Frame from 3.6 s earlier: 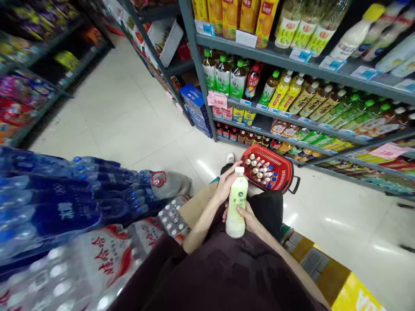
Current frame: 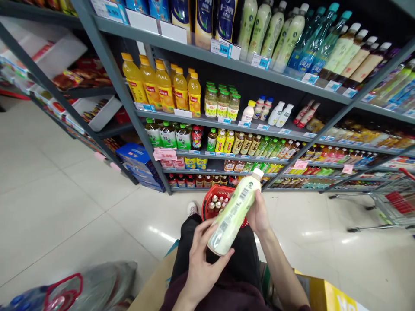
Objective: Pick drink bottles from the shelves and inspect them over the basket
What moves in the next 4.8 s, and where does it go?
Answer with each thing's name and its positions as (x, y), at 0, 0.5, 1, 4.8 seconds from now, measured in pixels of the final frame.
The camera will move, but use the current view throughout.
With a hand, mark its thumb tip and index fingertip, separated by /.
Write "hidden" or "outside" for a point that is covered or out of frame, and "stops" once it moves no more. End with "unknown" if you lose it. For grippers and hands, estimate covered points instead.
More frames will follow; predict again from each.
pale green drink bottle with white cap: (235, 213) (236, 212) (238, 180) (272, 39)
left hand: (228, 248)/(219, 226) (217, 240)/(234, 243) unknown
right hand: (257, 188)/(243, 180) (244, 215)/(237, 195) (248, 196)/(255, 160) (241, 171)/(241, 172)

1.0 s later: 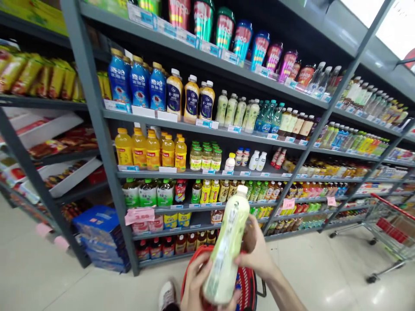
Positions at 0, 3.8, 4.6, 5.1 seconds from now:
pale green drink bottle with white cap: (227, 246) (243, 114) stops
right hand: (238, 269)/(242, 218) (233, 224)/(233, 225) (226, 294)/(226, 289) unknown

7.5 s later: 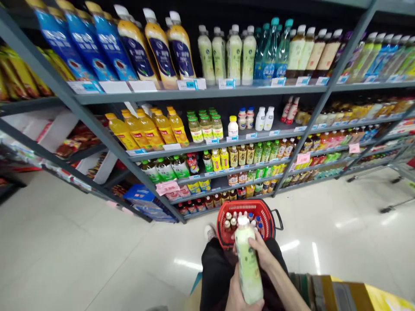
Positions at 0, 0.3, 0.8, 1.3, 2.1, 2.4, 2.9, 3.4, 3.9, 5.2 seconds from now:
pale green drink bottle with white cap: (248, 261) (253, 266) (254, 264) (253, 263) (252, 262) (252, 262) (253, 263) (256, 260) (256, 258) (262, 267)
left hand: (261, 308)/(251, 262) (249, 292)/(253, 269) (249, 283)/(258, 275) (248, 283)/(258, 276) (248, 282)/(258, 273) (248, 282)/(258, 273) (248, 281)/(258, 273) (251, 278)/(252, 266) (264, 304)/(248, 262) outside/(264, 283)
right hand: (246, 238)/(237, 229) (258, 238)/(239, 243) (260, 235)/(244, 247) (258, 234)/(243, 243) (257, 232)/(241, 242) (257, 234)/(243, 247) (257, 233)/(242, 244) (261, 234)/(249, 243) (263, 232)/(251, 242) (269, 227)/(258, 235)

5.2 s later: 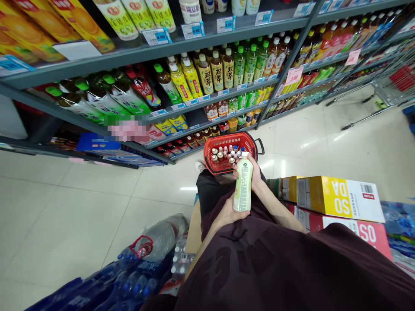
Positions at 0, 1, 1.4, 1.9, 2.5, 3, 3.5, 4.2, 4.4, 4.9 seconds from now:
left hand: (250, 213)/(245, 192) (250, 214)/(246, 192) (250, 214)/(246, 192) (250, 213)/(245, 192) (249, 213)/(245, 192) (249, 211)/(242, 188) (249, 215)/(236, 182) (243, 212)/(234, 183) (234, 213)/(231, 182) (240, 209)/(232, 183)

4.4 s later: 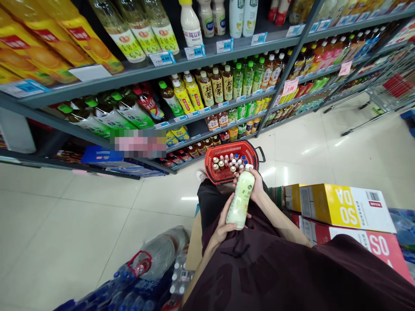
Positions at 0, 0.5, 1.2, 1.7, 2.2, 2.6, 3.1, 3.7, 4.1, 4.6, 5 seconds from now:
left hand: (236, 225)/(233, 193) (243, 221)/(234, 193) (246, 226)/(235, 195) (245, 225)/(236, 197) (244, 225)/(235, 196) (242, 224)/(234, 197) (241, 225)/(233, 198) (244, 223)/(231, 196) (249, 227)/(234, 196) stops

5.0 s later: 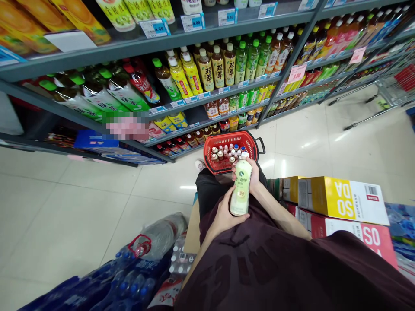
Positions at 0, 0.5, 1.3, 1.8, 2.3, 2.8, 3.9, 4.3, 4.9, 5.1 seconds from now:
pale green drink bottle with white cap: (241, 186) (240, 186) (240, 185) (236, 184) (230, 186) stops
left hand: (247, 215)/(235, 186) (247, 215)/(235, 186) (246, 213)/(235, 186) (238, 200)/(231, 185) (227, 198)/(228, 190) (230, 198)/(227, 190) (229, 196)/(228, 189) (229, 196)/(228, 189) (237, 202)/(228, 189) (236, 202)/(228, 189)
right hand: (246, 157)/(237, 163) (246, 157)/(236, 164) (246, 156)/(236, 164) (241, 158)/(235, 164) (235, 164)/(229, 164) stops

